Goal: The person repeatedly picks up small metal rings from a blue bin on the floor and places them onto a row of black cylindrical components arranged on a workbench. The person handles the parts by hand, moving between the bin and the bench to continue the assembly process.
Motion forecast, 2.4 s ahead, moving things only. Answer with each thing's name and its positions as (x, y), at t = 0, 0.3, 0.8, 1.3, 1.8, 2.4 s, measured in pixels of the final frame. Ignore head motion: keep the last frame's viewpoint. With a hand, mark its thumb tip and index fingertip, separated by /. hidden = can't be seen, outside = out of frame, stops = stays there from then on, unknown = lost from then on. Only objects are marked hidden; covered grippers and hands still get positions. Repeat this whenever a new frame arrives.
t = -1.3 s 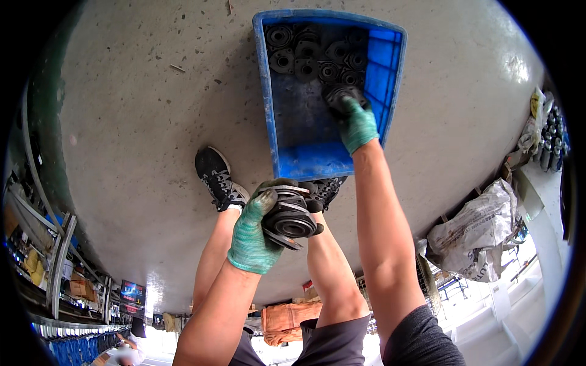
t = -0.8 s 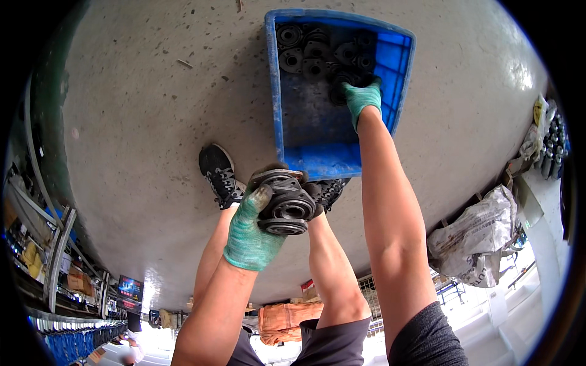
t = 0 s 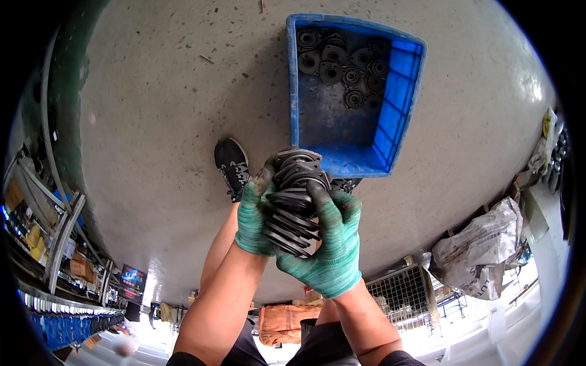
handful of dark metal rings: (353, 98) (353, 98) (353, 98) (358, 95) (355, 69) (377, 56)
left hand: (262, 166)/(309, 156) (261, 173)/(298, 162) (251, 177)/(304, 162) (251, 172)/(309, 164) (245, 169)/(310, 160) (246, 170)/(307, 159)
right hand: (287, 246)/(313, 188) (276, 241)/(305, 169) (293, 250)/(329, 169) (361, 104)/(366, 86) (355, 83)/(348, 76) (377, 71)/(372, 63)

